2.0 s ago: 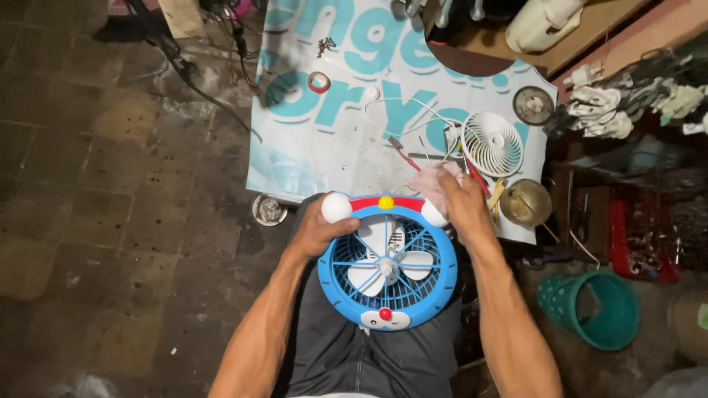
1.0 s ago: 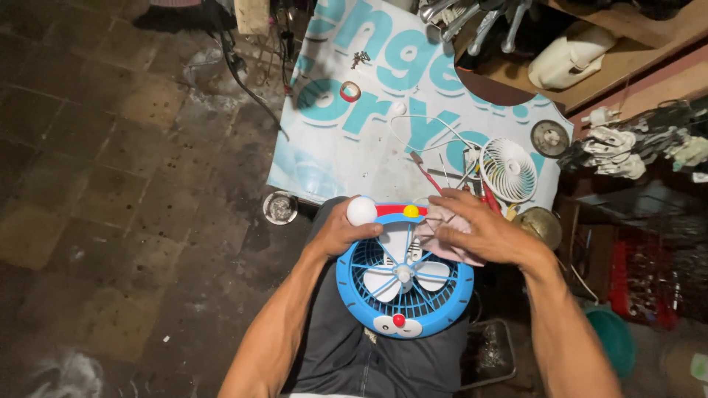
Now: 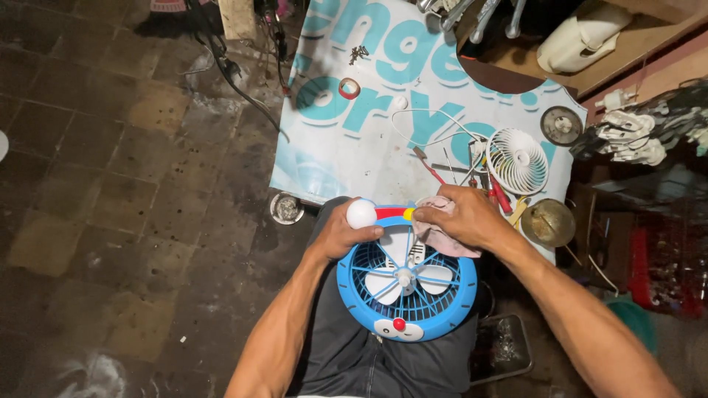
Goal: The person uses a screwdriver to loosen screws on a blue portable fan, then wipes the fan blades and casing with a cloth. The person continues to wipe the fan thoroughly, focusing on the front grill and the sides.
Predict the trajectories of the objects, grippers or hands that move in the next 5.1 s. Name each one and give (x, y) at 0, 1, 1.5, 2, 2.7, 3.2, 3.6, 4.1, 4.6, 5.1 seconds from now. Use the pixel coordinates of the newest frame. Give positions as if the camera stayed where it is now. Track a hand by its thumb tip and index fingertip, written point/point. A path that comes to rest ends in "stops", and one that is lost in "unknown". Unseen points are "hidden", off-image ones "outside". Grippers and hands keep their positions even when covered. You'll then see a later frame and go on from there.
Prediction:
pink cloth: (439, 227) (429, 200) (387, 224) (381, 220) (371, 206) (339, 206) (360, 213) (407, 197) (368, 211) (368, 210)
right hand: (420, 215)/(433, 210) (413, 181)/(436, 169) (374, 216)/(384, 198) (371, 213)/(386, 201) (382, 203)/(381, 194) (348, 214)/(352, 207) (362, 226)/(369, 211) (419, 199)/(412, 190) (375, 220)/(372, 205) (373, 218)/(372, 203)

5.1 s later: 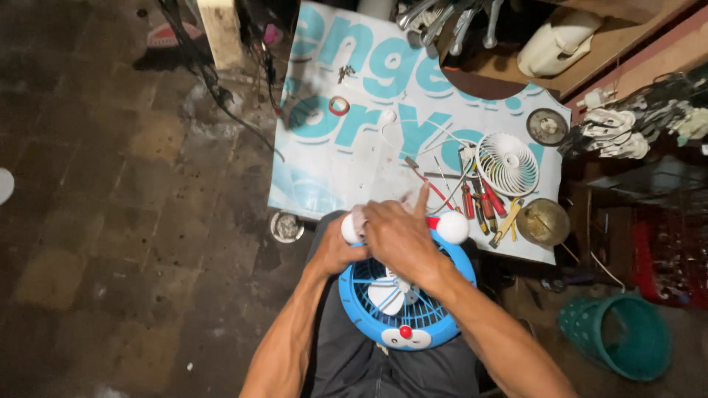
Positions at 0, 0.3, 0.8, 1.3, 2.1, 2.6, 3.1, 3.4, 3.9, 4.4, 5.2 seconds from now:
blue cartoon portable fan: (406, 283) (406, 280) (406, 279) (404, 282) (408, 279) (431, 296) (454, 301) (455, 295) (461, 300) (465, 295) (468, 300)
pink cloth: (363, 219) (390, 210) (384, 204) (391, 220) (437, 210) (436, 246) (456, 241) (446, 251) (450, 246) (462, 239) (451, 236)
left hand: (378, 252)/(367, 227) (377, 252)/(366, 227) (376, 253)/(367, 227) (374, 253)/(367, 227) (384, 259)/(373, 225) (441, 282)/(404, 217) (462, 305)/(391, 208) (442, 291)/(390, 217) (451, 281)/(442, 252) (448, 277)/(445, 230) (449, 273)/(451, 229)
right hand: (369, 226)/(367, 211) (394, 228)/(392, 214) (388, 222)/(394, 218) (400, 230)/(391, 210) (431, 193)/(426, 196) (416, 204)/(421, 216) (448, 241)/(434, 220) (434, 229)/(428, 229) (435, 241)/(426, 226) (445, 242)/(430, 226) (440, 202)/(450, 215)

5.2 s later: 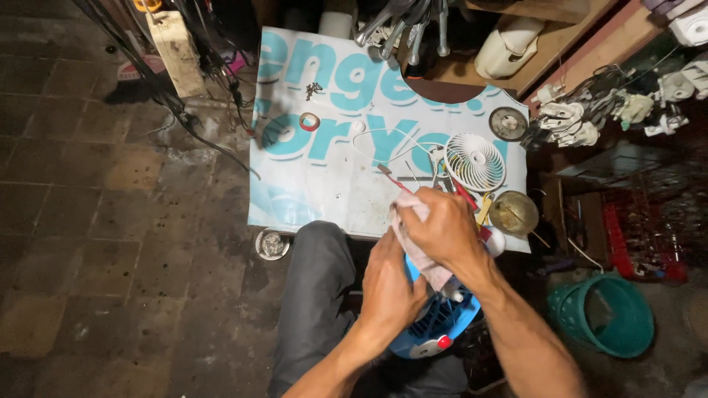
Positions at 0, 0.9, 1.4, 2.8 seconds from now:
blue cartoon portable fan: (436, 293) (428, 279) (435, 286) (463, 284)
pink cloth: (416, 234) (496, 198) (448, 211) (477, 223)
left hand: (416, 269)/(414, 227) (424, 282)/(400, 216) (442, 304)/(443, 224) (468, 320)/(466, 240)
right hand: (403, 204)/(414, 215) (524, 176)/(514, 179) (434, 257)/(429, 217) (455, 194)/(462, 217)

